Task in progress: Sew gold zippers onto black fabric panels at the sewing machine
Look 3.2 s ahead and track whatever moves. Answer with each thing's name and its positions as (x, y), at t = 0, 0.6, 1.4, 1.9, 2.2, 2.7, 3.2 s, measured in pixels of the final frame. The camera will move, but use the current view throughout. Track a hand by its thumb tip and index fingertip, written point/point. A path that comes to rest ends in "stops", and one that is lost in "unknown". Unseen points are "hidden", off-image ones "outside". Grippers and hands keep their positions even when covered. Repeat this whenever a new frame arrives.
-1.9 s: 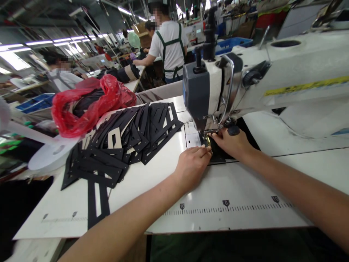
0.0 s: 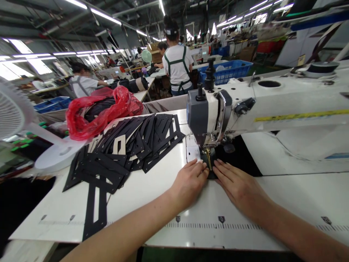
black fabric panel with gold zipper: (236, 157) (235, 152) (236, 148) (237, 147) stops
left hand: (206, 174)/(210, 171) (207, 163)/(209, 164) (205, 160)/(208, 161) (205, 158)/(207, 160) stops
right hand: (221, 177)/(212, 168) (223, 166)/(210, 161) (216, 158)/(208, 154) (215, 155)/(208, 153) stops

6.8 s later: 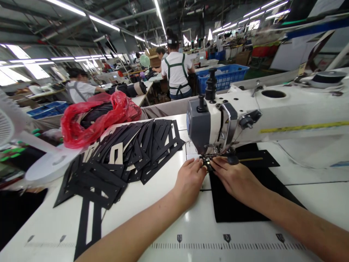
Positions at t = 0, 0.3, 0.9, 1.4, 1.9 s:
black fabric panel with gold zipper: (248, 191) (248, 190) (248, 189) (246, 184) (246, 183)
left hand: (206, 171)/(207, 170) (207, 171)/(209, 171) (205, 168)/(208, 170) (204, 165)/(206, 168) (203, 163)/(205, 166)

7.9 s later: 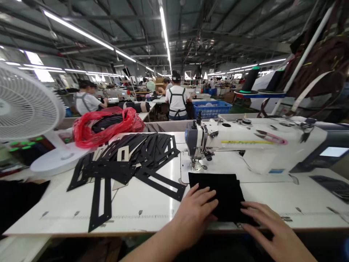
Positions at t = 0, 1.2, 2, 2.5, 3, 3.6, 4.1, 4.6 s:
black fabric panel with gold zipper: (221, 195) (237, 215) (223, 224) (254, 226) (230, 200) (229, 194) (228, 199) (225, 198)
left hand: (220, 224)/(223, 207) (217, 194)/(215, 197) (206, 202)/(205, 200) (230, 178)/(232, 177) (201, 191)/(202, 192) (217, 221)/(206, 177) unknown
right hand: (244, 224)/(240, 211) (242, 180)/(241, 164) (235, 197)/(236, 201) (284, 185)/(292, 183) (233, 243)/(216, 234) (239, 187)/(244, 189) (209, 194)/(208, 177) (213, 188)/(210, 173)

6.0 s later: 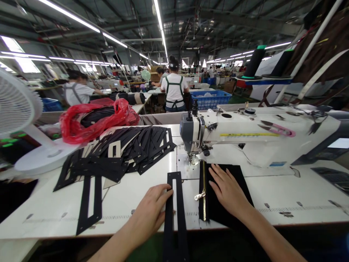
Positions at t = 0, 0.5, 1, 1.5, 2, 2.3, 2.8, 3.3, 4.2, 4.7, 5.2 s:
black fabric panel with gold zipper: (224, 194) (220, 199) (218, 200) (218, 196) (217, 197) (219, 198) (219, 194) (217, 189) (215, 182) stops
black slotted zipper frame piece: (175, 215) (173, 208) (196, 200) (199, 192) (199, 190) (200, 191) (199, 193) (196, 189) (197, 180) (198, 183) (198, 183)
left hand: (166, 206)/(175, 194) (166, 180)/(176, 174) (191, 180)/(196, 176) (187, 181)/(195, 175) (186, 181)/(193, 175) (188, 180)/(194, 176) (191, 179)/(197, 174) (191, 174)/(195, 169) (191, 167)/(195, 165) (191, 168)/(195, 166) (191, 166)/(191, 167)
right hand: (211, 182)/(208, 170) (206, 187)/(197, 174) (204, 187)/(195, 171) (202, 189)/(194, 173) (201, 188)/(194, 173) (202, 188)/(195, 173) (205, 188)/(194, 174) (202, 182)/(193, 169) (203, 175)/(193, 162) (201, 175)/(193, 164) (201, 172)/(193, 162)

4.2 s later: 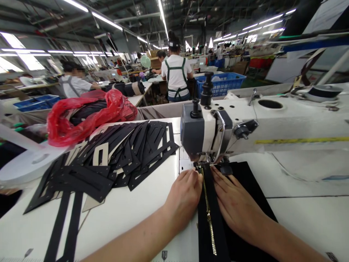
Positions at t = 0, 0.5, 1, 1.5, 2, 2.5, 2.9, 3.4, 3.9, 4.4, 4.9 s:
black fabric panel with gold zipper: (237, 211) (242, 213) (238, 208) (241, 197) (238, 185) (237, 178) (233, 178) (235, 180) (235, 183) (238, 176) (237, 167)
black slotted zipper frame piece: (209, 215) (211, 218) (210, 211) (209, 199) (208, 186) (207, 176) (207, 180) (209, 180) (206, 183) (207, 177) (205, 170)
left hand: (199, 183)/(206, 178) (200, 183)/(204, 179) (199, 179)/(200, 178) (202, 194)/(206, 191) (201, 179)/(201, 180) (196, 183)/(203, 177) (198, 186)/(204, 181) (202, 191)/(205, 188) (202, 202)/(206, 195) (202, 187)/(203, 186) (199, 178)/(201, 177)
right hand: (217, 194)/(202, 175) (214, 194)/(202, 176) (214, 188)/(202, 173) (220, 204)/(205, 186) (216, 189)/(203, 172) (206, 194)/(205, 177) (213, 175)/(209, 179) (211, 164)/(210, 168) (222, 206)/(206, 193) (220, 191)/(203, 183) (215, 175)/(205, 174)

